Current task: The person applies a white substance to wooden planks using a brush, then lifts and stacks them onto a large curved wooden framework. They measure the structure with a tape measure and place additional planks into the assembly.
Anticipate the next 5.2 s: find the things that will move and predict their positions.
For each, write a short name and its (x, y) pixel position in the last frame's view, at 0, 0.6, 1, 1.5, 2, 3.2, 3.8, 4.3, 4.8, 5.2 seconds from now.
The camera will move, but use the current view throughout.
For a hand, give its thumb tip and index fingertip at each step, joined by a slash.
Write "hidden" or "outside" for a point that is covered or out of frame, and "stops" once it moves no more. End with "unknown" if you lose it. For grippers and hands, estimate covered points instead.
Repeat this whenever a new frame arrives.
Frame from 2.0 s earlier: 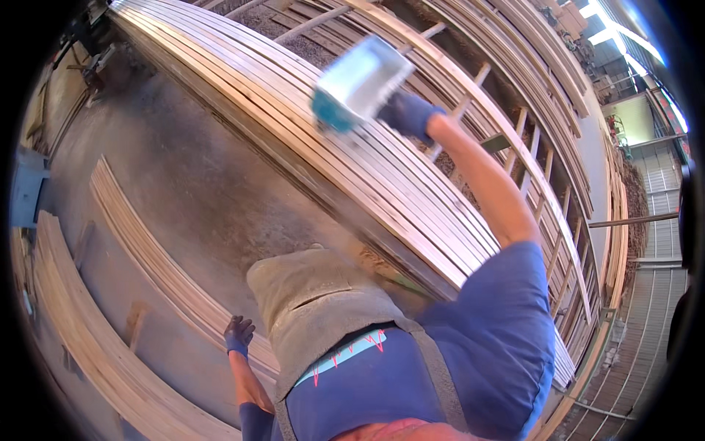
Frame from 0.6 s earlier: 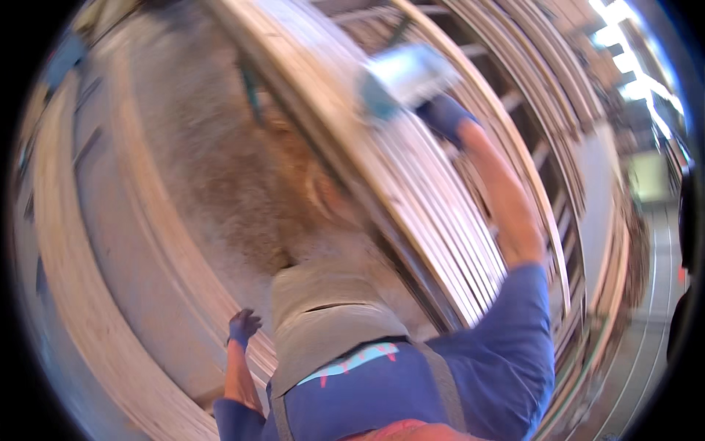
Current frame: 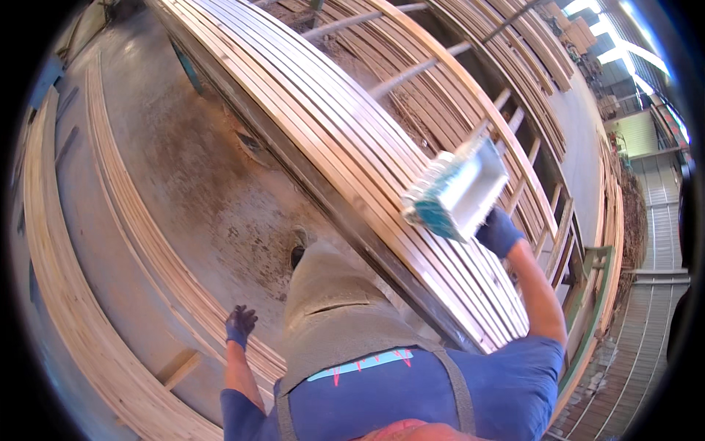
teal and white glue applicator box: (458, 192) (506, 259) (553, 343) (537, 346) (452, 244) (552, 348) (536, 281) (347, 46) (432, 174) (496, 277)
left hand: (239, 307)/(247, 307) (314, 367)/(318, 363) (372, 396)/(370, 395) (352, 402)/(354, 402) (324, 376)/(327, 370) (356, 393)/(358, 390) (325, 386)/(329, 384) (255, 321)/(259, 318) (223, 280)/(229, 284) (211, 282)/(218, 290)
right hand: (469, 220)/(463, 203) (510, 284)/(506, 274) (550, 362)/(552, 355) (537, 364)/(538, 356) (470, 263)/(465, 249) (547, 364)/(550, 355) (543, 302)/(540, 292) (366, 75)/(366, 73) (449, 193)/(436, 189) (502, 297)/(496, 280)

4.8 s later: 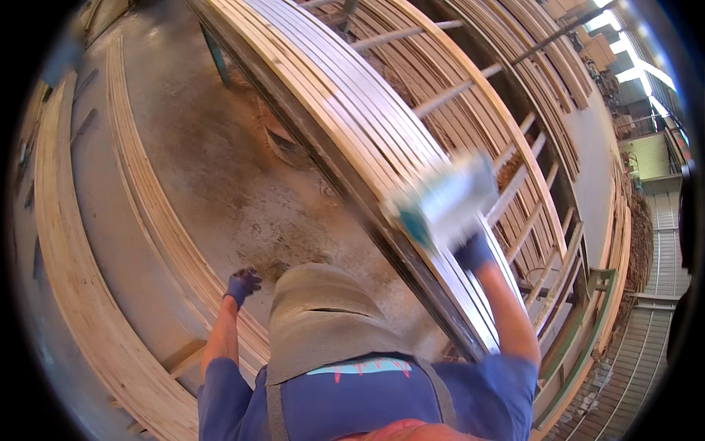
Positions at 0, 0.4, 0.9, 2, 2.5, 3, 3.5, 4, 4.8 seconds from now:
teal and white glue applicator box: (445, 203) (486, 291) (314, 43) outside outside outside outside outside outside
left hand: (250, 270)/(254, 274) (237, 271)/(242, 278) (183, 219)/(190, 225) (124, 92)/(128, 97) (125, 68)/(129, 73) (128, 51)/(131, 53) (124, 34)/(126, 38) (130, 27)/(132, 32) (124, 36)/(125, 41)
right hand: (457, 220)/(447, 215) (489, 307)/(487, 293) (321, 61)/(322, 55) outside outside outside outside outside outside

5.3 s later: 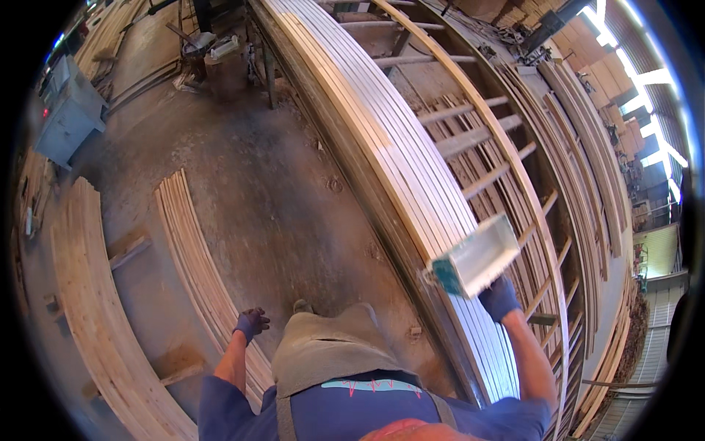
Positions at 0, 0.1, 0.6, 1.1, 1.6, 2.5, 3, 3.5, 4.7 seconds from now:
teal and white glue applicator box: (476, 257) (447, 197) (317, 19) outside (232, 26) outside outside outside (219, 55)
left hand: (261, 308)/(266, 311) (254, 286)/(259, 290) (210, 203)/(217, 209) (174, 158)/(180, 164) (159, 127)/(164, 132) (166, 111)/(172, 118) (183, 122)/(188, 125) (165, 126)/(170, 132) (163, 103)/(167, 113)
right hand: (480, 286)/(479, 275) (456, 228)/(454, 219) (310, 28)/(315, 30) outside (225, 29)/(230, 28) outside outside outside (236, 131)/(243, 135)

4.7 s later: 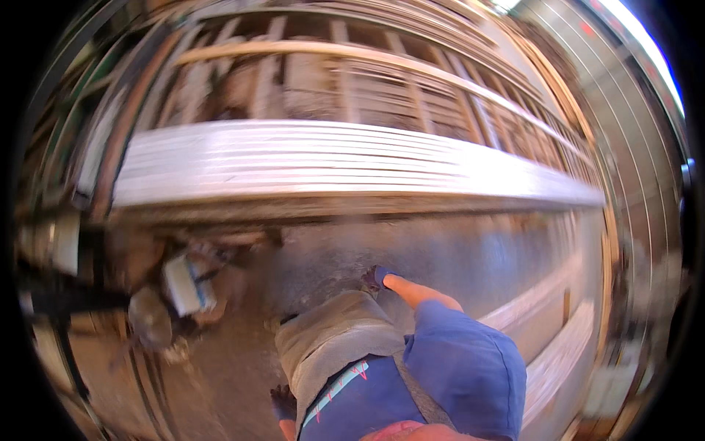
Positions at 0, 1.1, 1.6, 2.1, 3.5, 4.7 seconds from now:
bunch of long glue-coated wooden planks: hidden hidden hidden (577, 173) (552, 156) (533, 142)
left hand: (268, 385)/(277, 379) (570, 182)/(570, 179) (568, 168)/(565, 161) (566, 170)/(561, 166) (560, 157)/(559, 145) (534, 131)/(524, 131)
right hand: (367, 287)/(368, 280) (510, 314)/(507, 315) (567, 245)/(564, 247) (589, 188)/(588, 186) (564, 148)/(561, 149) (555, 146)/(551, 146)

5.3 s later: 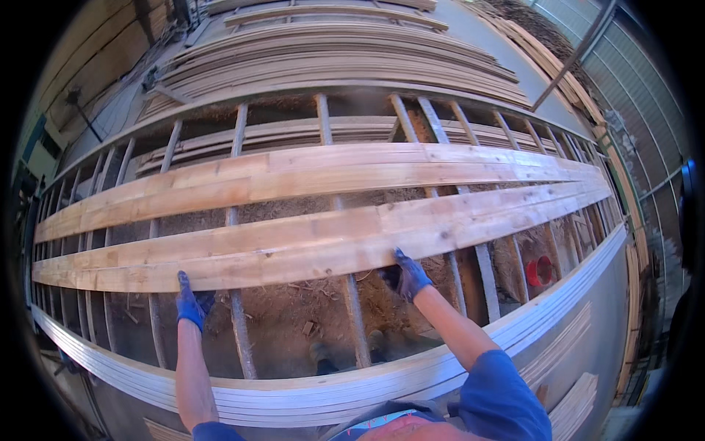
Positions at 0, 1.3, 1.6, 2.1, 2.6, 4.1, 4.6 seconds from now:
bunch of long glue-coated wooden planks: (297, 249) (353, 141) (355, 122) stops
bunch of long glue-coated wooden planks: (314, 394) (314, 394) (314, 394) (334, 386) (324, 370) (392, 215) (413, 233)
left hand: (184, 274)/(201, 278) (290, 251)/(292, 239) (323, 393)/(308, 351) (349, 426)/(329, 388) (331, 404)/(314, 364) (191, 257)/(203, 258) (198, 278)/(211, 282)
right hand: (397, 251)/(389, 259) (362, 176)/(358, 188) (388, 325)/(398, 328) (404, 347)/(415, 348) (405, 331)/(416, 334) (415, 229)/(407, 244) (419, 259)/(411, 268)

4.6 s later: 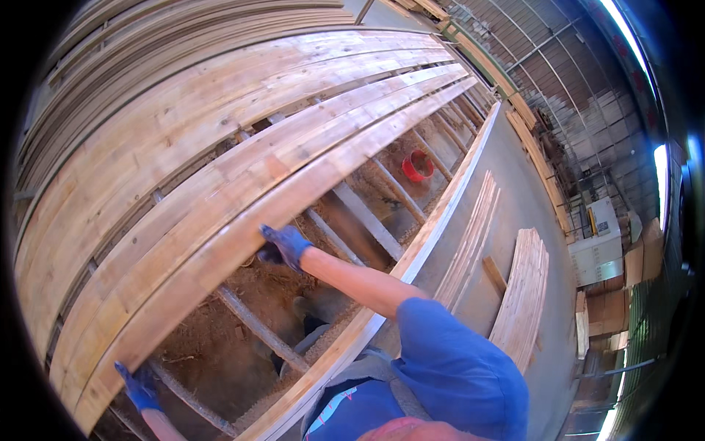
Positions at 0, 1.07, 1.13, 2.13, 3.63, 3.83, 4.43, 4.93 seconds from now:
bunch of long glue-coated wooden planks: (237, 209) (174, 375) (174, 375) (174, 375) hidden hidden hidden hidden
left hand: (119, 365)/(132, 360) (177, 413)/(179, 404) (237, 438)/(239, 426) (204, 415)/(204, 408) outside outside outside outside
right hand: (264, 227)/(263, 239) (283, 282)/(293, 287) (300, 306)/(312, 306) (336, 318)/(333, 318) outside outside unknown

